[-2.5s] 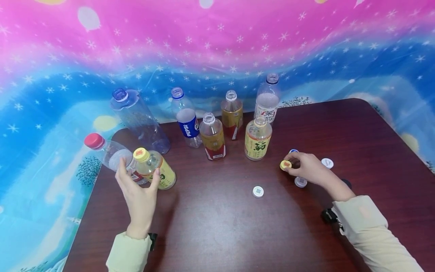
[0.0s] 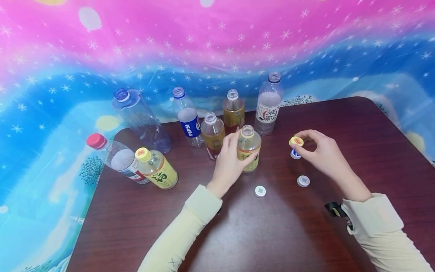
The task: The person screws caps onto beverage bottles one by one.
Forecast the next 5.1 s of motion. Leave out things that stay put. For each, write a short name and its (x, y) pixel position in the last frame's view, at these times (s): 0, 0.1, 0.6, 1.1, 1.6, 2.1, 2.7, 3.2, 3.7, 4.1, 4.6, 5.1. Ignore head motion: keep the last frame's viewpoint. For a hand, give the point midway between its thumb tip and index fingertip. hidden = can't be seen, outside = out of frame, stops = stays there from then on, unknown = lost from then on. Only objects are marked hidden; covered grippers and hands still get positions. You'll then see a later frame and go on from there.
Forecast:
small yellow-label tea bottle: (249, 150) (245, 153) (239, 162) stops
yellow bottle cap: (296, 141) (296, 141) (293, 142) (281, 136) (254, 136) (240, 141) (239, 144) stops
left hand: (251, 142) (247, 145) (242, 156) stops
right hand: (297, 142) (297, 142) (295, 141) (281, 136) (254, 137) (239, 143) (238, 145) stops

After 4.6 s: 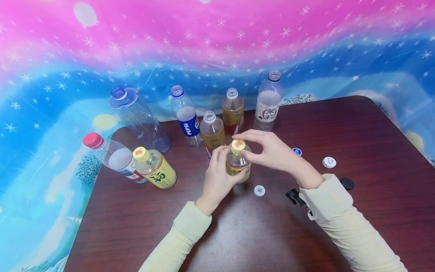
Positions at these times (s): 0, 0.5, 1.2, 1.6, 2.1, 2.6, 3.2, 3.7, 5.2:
small yellow-label tea bottle: (238, 163) (238, 163) (238, 164) (238, 163) (238, 163) (238, 163) (238, 163) (238, 163) (248, 156)
yellow bottle cap: (238, 145) (238, 144) (238, 145) (238, 145) (238, 145) (238, 145) (238, 144) (238, 145) (250, 139)
right hand: (240, 146) (238, 146) (239, 146) (235, 145) (239, 146) (236, 146) (238, 146) (237, 147) (264, 138)

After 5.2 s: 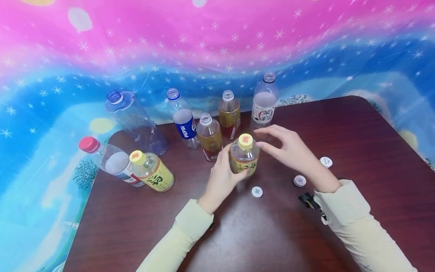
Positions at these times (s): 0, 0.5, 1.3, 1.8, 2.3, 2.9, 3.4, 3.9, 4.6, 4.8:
small yellow-label tea bottle: (244, 157) (259, 144) (275, 132) (282, 130) stops
yellow bottle cap: (245, 141) (263, 127) (280, 115) (289, 112) (292, 110) stops
white cap with red print: (326, 162) (326, 162) (326, 162) (325, 161) (324, 162) (326, 161) (328, 156) (327, 156) (322, 147) (318, 146)
left hand: (243, 157) (258, 144) (273, 132) (281, 129) (284, 128) (275, 134) (228, 123) (125, 91) (122, 108) (125, 109)
right hand: (259, 139) (304, 142) (334, 157) (329, 161) (327, 165) (330, 162) (333, 158) (331, 157) (324, 148) (321, 147)

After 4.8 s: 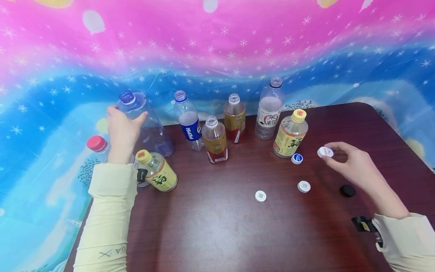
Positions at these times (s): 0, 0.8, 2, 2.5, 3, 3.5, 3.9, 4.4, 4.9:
large clear bluish bottle: (146, 127) (155, 121) (217, 148) (225, 151) stops
white cap with red print: (325, 152) (322, 147) (239, 109) (222, 113) (223, 118) (224, 121) stops
left hand: (133, 109) (139, 98) (211, 128) (224, 132) (225, 133) stops
right hand: (326, 153) (324, 147) (240, 110) (223, 113) (224, 119) (223, 118) (226, 121) (225, 125) (222, 125)

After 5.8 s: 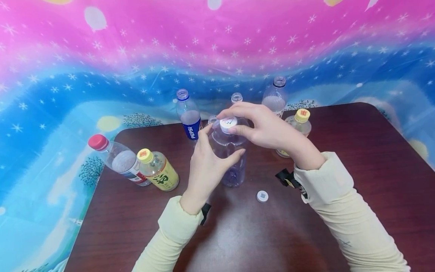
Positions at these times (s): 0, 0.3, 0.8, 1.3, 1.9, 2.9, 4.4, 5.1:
large clear bluish bottle: (230, 153) (231, 153) (232, 156) (206, 155) (178, 144) (166, 136) (158, 134) (158, 134)
white cap with red print: (228, 122) (229, 123) (228, 124) (191, 122) (161, 111) (147, 103) (143, 105) (143, 105)
blue and white Pepsi cap: (302, 161) (302, 161) (302, 161) (302, 161) (302, 161) (301, 160) (311, 160) (312, 161)
left hand: (229, 137) (229, 137) (229, 138) (196, 137) (167, 125) (154, 115) (144, 112) (191, 95)
right hand: (226, 124) (226, 124) (239, 123) (295, 135) (311, 155) (301, 159) (310, 159) (310, 161)

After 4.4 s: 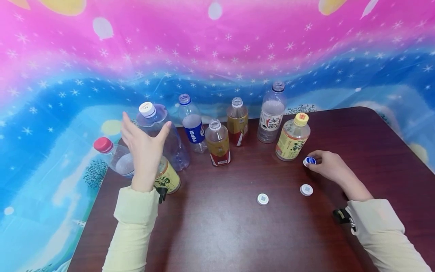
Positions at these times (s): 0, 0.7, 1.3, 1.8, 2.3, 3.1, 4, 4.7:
Pepsi bottle: (194, 125) (194, 125) (194, 125) (197, 127) (196, 135) (218, 157) (241, 158) (240, 158)
blue and white Pepsi cap: (309, 162) (309, 163) (310, 163) (310, 162) (308, 154) (278, 136) (245, 126) (241, 130)
left hand: (148, 116) (193, 100) (187, 103) (194, 109) (192, 115) (222, 141) (247, 144) (246, 145)
right hand: (310, 162) (310, 164) (311, 164) (310, 163) (308, 154) (277, 136) (245, 126) (240, 130)

